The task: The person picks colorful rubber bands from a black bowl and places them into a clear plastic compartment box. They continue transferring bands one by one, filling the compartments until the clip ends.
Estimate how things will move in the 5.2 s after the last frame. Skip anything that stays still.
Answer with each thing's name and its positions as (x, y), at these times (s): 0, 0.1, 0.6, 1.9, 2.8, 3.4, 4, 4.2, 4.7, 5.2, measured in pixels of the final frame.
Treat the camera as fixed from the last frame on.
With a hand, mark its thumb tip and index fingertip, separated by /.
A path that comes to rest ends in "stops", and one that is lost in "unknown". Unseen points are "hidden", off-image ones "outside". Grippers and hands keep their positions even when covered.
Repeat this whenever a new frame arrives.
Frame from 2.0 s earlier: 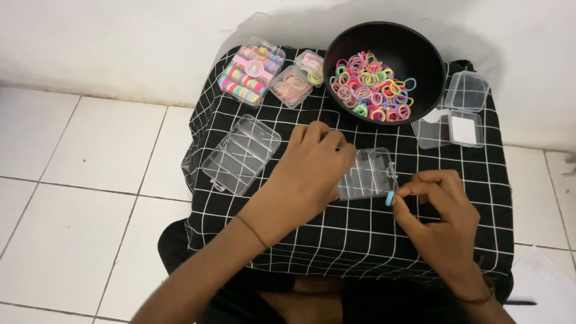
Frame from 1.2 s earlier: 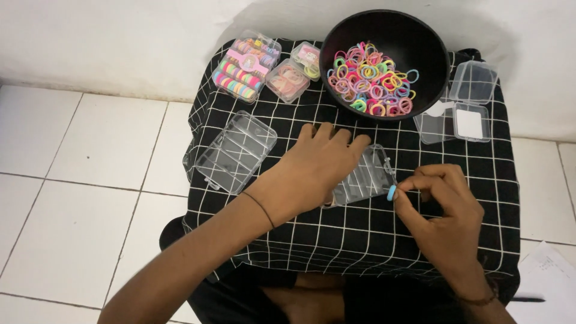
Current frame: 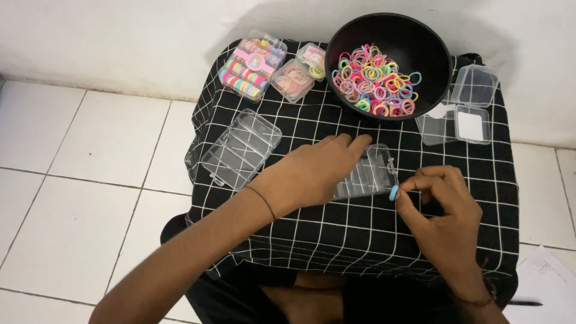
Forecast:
light blue rubber band: (393, 193) (393, 193) (392, 193) (402, 191) (327, 184) (326, 193) (326, 191) (328, 191) hidden hidden
left hand: (321, 179)/(364, 147) (321, 177)/(366, 140) (323, 183)/(374, 139) (324, 176)/(371, 126) (325, 200)/(320, 126) (323, 200)/(318, 128) (324, 200)/(317, 127) (325, 199)/(318, 128) (335, 192)/(345, 107) (336, 197)/(359, 97)
right hand: (401, 188)/(402, 189) (398, 188)/(401, 189) (396, 189)/(400, 189) (407, 186)/(410, 190) (332, 188)/(330, 182) (329, 191)/(330, 188) (344, 198)/(324, 186) (343, 202)/(326, 184) (378, 184)/(378, 171) (382, 182)/(380, 168)

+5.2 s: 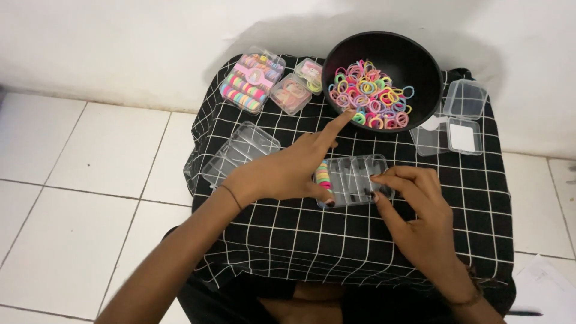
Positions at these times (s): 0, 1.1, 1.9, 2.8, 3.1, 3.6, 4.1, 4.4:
mint green rubber band: hidden hidden hidden (385, 82) (379, 81) (398, 89) (336, 199) (327, 209)
left hand: (333, 206)/(354, 110) (326, 207)/(379, 120) (326, 199)/(385, 129) (322, 206)/(377, 124) (322, 207)/(366, 122) (322, 206)/(366, 117) (325, 203)/(360, 112) (331, 202)/(360, 112)
right hand: (378, 192)/(375, 178) (376, 192)/(374, 178) (374, 194)/(370, 179) (398, 81)/(388, 78) (381, 85)/(381, 81) (406, 86)/(399, 79) (341, 197)/(331, 189) (330, 208)/(329, 202)

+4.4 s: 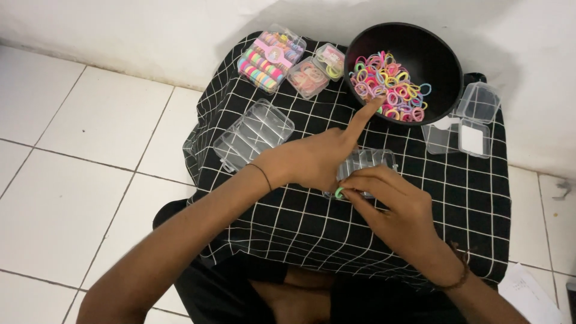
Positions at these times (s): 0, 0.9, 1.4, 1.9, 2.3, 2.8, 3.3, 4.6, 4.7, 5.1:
mint green rubber band: (339, 193) (332, 193) (326, 192) (327, 192) (327, 193) (331, 188) (335, 185) stops
left hand: (339, 189)/(381, 101) (334, 184)/(387, 102) (334, 186)/(385, 99) (335, 182)/(384, 101) (335, 184)/(385, 105) (341, 176)/(369, 101) (336, 182)/(351, 105) (364, 201)/(339, 146) (362, 199)/(339, 145) (353, 200)/(339, 136)
right hand: (342, 193)/(342, 187) (339, 199)/(340, 197) (339, 197)/(331, 191) (337, 198)/(335, 191) (339, 201)/(335, 191) (341, 198)/(342, 187) (368, 185)/(366, 180) (392, 170)/(393, 159) (419, 143)/(422, 127) (395, 114)/(384, 70)

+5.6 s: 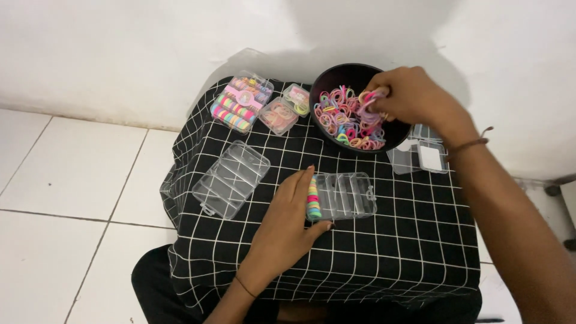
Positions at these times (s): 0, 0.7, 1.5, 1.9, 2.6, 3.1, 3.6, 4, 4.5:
yellow rubber band: hidden (360, 110) (365, 103) (320, 184) (322, 181) stops
purple rubber band: hidden hidden hidden hidden hidden hidden (336, 95) (334, 98) (336, 166)
bunch of colorful rubber bands: (371, 104) (358, 121) (358, 121) hidden hidden hidden hidden hidden hidden
right hand: (372, 107)/(364, 100) (369, 108)/(355, 112) (362, 108)/(363, 100) (325, 182)/(325, 180) (325, 175)/(328, 179) (336, 173)/(339, 173) (340, 96)/(331, 95) (334, 98)/(333, 98) (337, 166)/(341, 162)

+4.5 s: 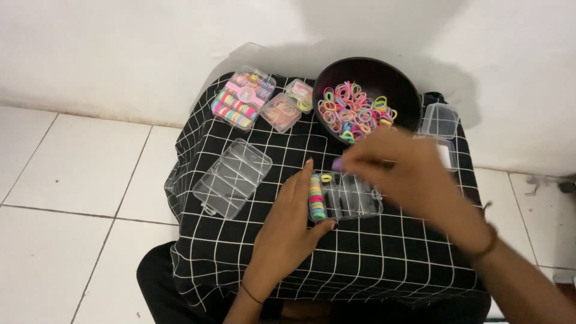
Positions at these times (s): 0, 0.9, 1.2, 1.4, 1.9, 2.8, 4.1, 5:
purple rubber band: (338, 165) (325, 183) stops
light green rubber band: hidden hidden hidden hidden hidden (339, 93) (337, 160) (324, 182)
right hand: (340, 165)/(344, 161) (326, 180)/(327, 180) (326, 179)/(330, 177) (329, 185)/(332, 181) (359, 89)/(353, 86) (341, 96)/(344, 107) (341, 159)/(344, 157) (330, 176)/(329, 179)

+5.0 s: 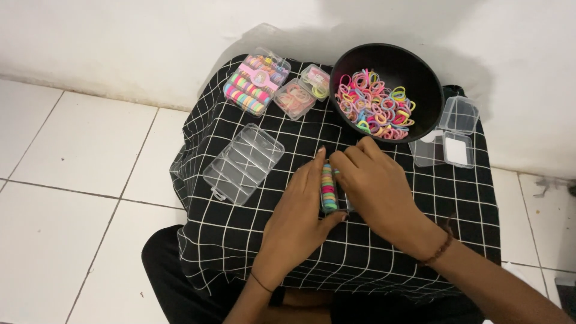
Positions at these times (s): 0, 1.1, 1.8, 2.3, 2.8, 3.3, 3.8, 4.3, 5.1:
lavender rubber band: hidden (371, 120) (368, 150) (341, 184) stops
right hand: (344, 168)/(343, 170) (381, 121)/(372, 123) (371, 148)/(366, 150) (344, 182)/(347, 180) (344, 183)/(348, 182) (342, 174)/(346, 176) (347, 182)/(356, 182) (374, 103)/(369, 102) (371, 112)/(358, 91)

